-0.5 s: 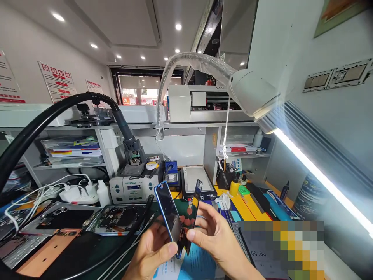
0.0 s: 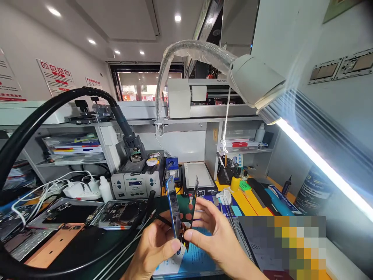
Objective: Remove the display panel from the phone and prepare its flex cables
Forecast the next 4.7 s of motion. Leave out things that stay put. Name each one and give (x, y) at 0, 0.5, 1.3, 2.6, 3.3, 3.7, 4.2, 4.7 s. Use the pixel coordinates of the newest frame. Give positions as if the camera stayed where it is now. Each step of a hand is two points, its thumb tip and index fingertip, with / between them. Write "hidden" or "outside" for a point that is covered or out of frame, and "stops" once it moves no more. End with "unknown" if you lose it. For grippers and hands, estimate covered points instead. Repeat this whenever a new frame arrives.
blue phone body: (174, 214) (174, 213) (164, 203) (178, 262) stops
display panel with flex cables: (192, 212) (193, 211) (201, 203) (197, 207) (192, 222) (194, 225) (198, 227) (200, 227)
left hand: (178, 239)/(182, 214) (177, 240)/(185, 215) (160, 219)/(164, 203) (179, 216)/(182, 208) (179, 206)/(194, 211) (184, 212)/(203, 226) (186, 217)/(201, 223) (189, 223)/(200, 220)
right hand: (185, 234)/(192, 200) (185, 230)/(193, 200) (200, 210)/(199, 196) (210, 199)/(190, 205) (202, 211)/(208, 228) (211, 209)/(208, 207) (217, 206)/(212, 207) (218, 207)/(215, 212)

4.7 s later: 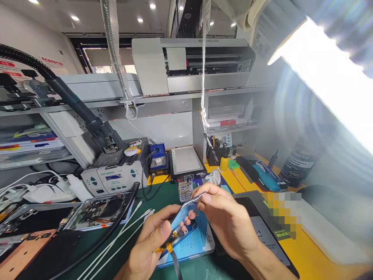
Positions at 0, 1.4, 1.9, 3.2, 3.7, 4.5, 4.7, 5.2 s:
display panel with flex cables: (182, 221) (191, 219) (181, 225) (178, 218) (180, 217) (179, 220) (174, 213) (173, 209)
left hand: (168, 219)/(184, 210) (178, 226)/(189, 208) (174, 207)/(196, 222) (180, 212)/(194, 217) (184, 215)/(197, 223) (168, 203)/(194, 207) (162, 202)/(188, 201) (160, 202)/(183, 195)
right hand: (202, 195)/(199, 202) (207, 200)/(203, 203) (192, 189)/(192, 191) (193, 187)/(190, 199) (193, 188)/(193, 202) (189, 194)/(183, 187) (184, 198)/(180, 199) (171, 222)/(180, 217)

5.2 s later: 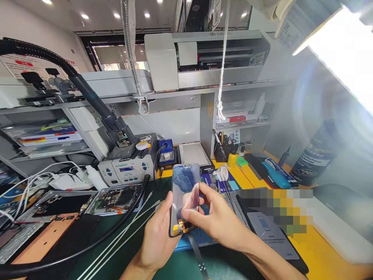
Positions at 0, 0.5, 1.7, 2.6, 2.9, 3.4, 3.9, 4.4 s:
display panel with flex cables: (185, 199) (175, 195) (156, 198) (162, 221) (166, 219) (181, 205) (172, 204) (165, 203)
left hand: (173, 192)/(194, 186) (164, 185)/(180, 177) (154, 210)/(155, 181) (186, 220)/(168, 186) (185, 215)/(171, 188) (189, 212)/(167, 190) (168, 184)/(182, 189) (157, 183)/(177, 191)
right hand: (183, 210)/(192, 206) (194, 192)/(186, 184) (198, 218)/(191, 218) (200, 223)/(188, 218) (203, 223)/(191, 222) (199, 221)/(186, 218) (187, 223)/(175, 222) (190, 238)/(179, 237)

